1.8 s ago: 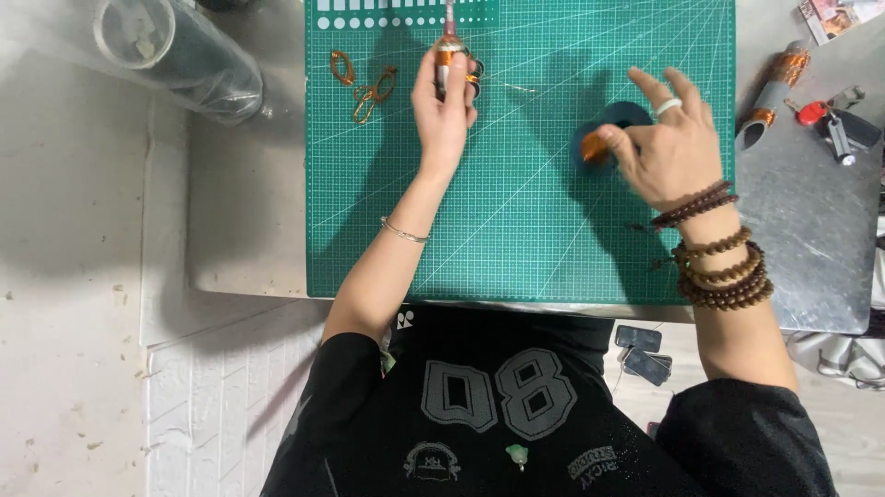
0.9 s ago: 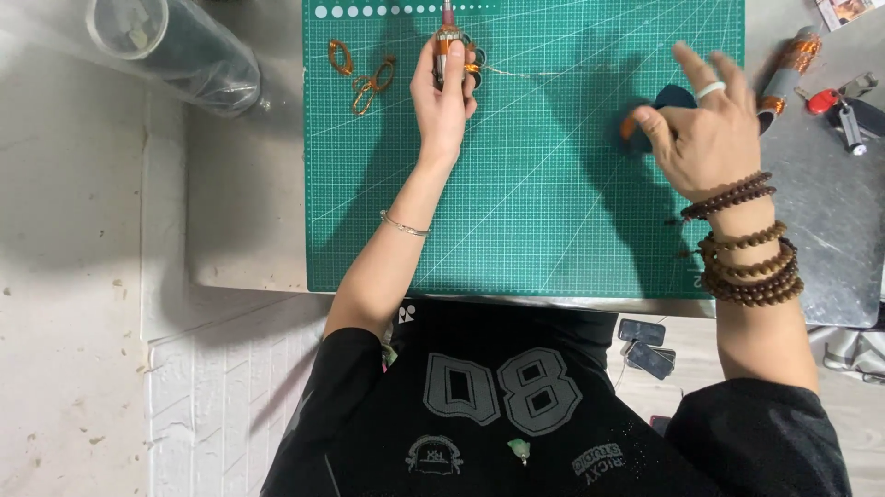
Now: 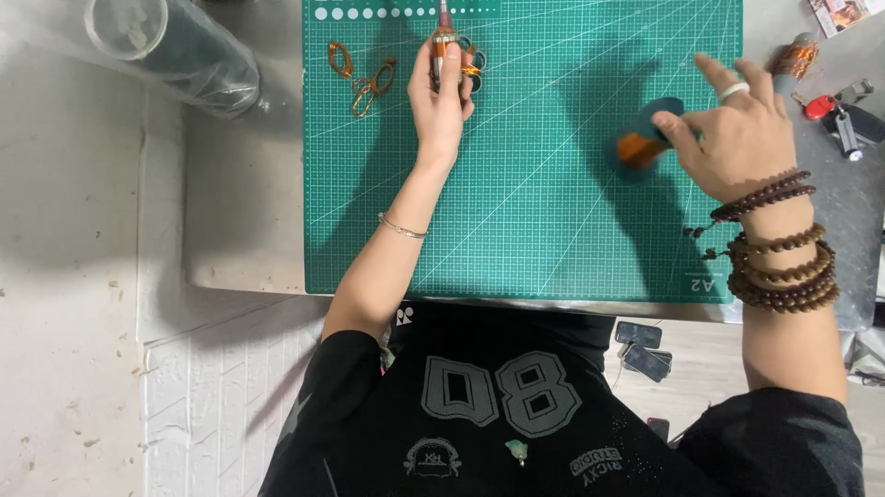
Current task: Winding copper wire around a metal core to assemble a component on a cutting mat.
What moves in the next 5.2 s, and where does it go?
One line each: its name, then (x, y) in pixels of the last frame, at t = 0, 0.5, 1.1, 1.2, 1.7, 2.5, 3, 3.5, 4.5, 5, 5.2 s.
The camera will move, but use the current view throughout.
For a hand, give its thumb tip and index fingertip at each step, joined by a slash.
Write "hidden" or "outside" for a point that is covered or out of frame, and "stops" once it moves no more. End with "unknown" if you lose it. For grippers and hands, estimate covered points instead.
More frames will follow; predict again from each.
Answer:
metal core with copper winding and pointed shaft: (444, 50) (480, 65) (493, 70) (494, 69) (499, 69) (509, 71) stops
blue spool of copper wire: (650, 137) (663, 114) stops
left hand: (454, 49)/(464, 54) (494, 68)/(496, 49) (504, 74)/(503, 54) (504, 74)/(504, 55) (509, 76)/(508, 54) (511, 79)/(518, 55) (509, 76)/(520, 53) (503, 75)/(519, 57) (519, 83)/(518, 55) stops
right hand: (660, 119)/(682, 142) (565, 103)/(571, 72) (507, 84)/(498, 70) (509, 85)/(505, 75) (512, 84)/(515, 96) (519, 80)/(520, 93) (517, 83)/(522, 96) stops

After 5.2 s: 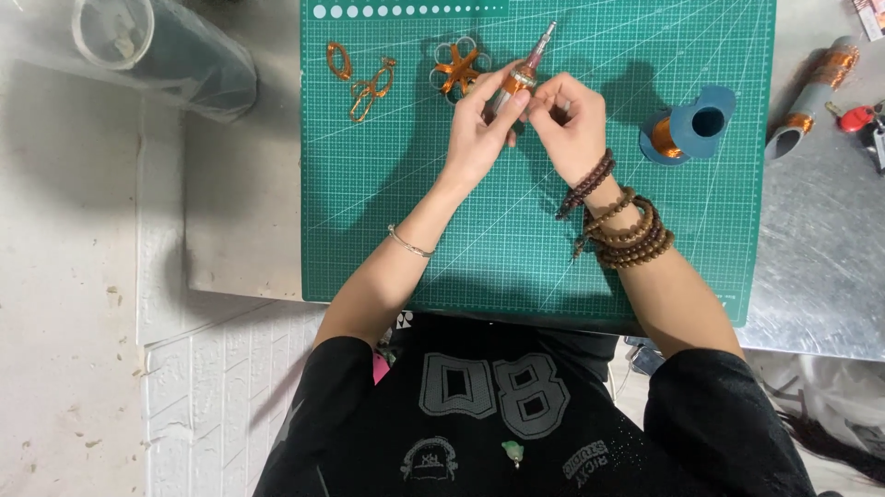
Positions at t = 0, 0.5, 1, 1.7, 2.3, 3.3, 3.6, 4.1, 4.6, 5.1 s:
left hand: (527, 95)/(524, 59) (515, 90)/(530, 66) (508, 101)/(524, 72) (517, 106)/(529, 85) (523, 96)/(529, 68) (512, 88)/(523, 59) (523, 93)/(527, 61) (521, 91)/(523, 59) (509, 85)/(521, 59) (507, 85)/(522, 59)

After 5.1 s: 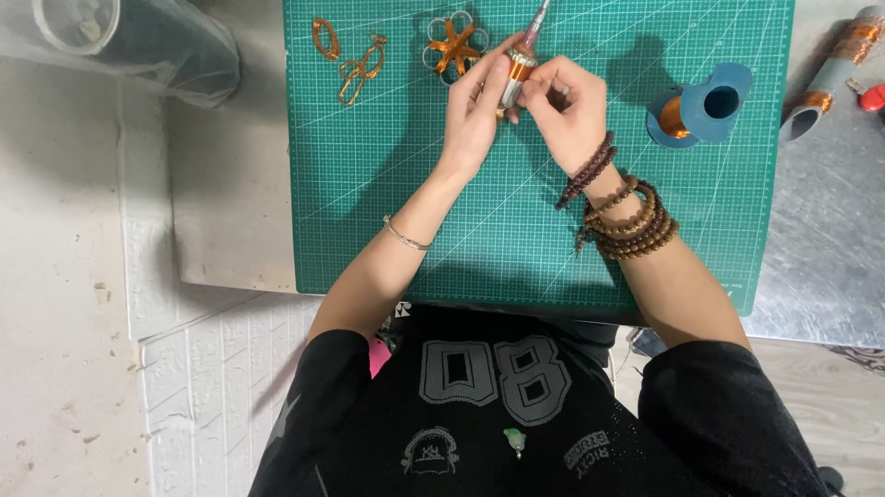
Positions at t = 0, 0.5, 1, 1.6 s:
left hand: (508, 64)/(523, 35) (499, 58)/(525, 43) (509, 68)/(525, 39) (530, 76)/(527, 33)

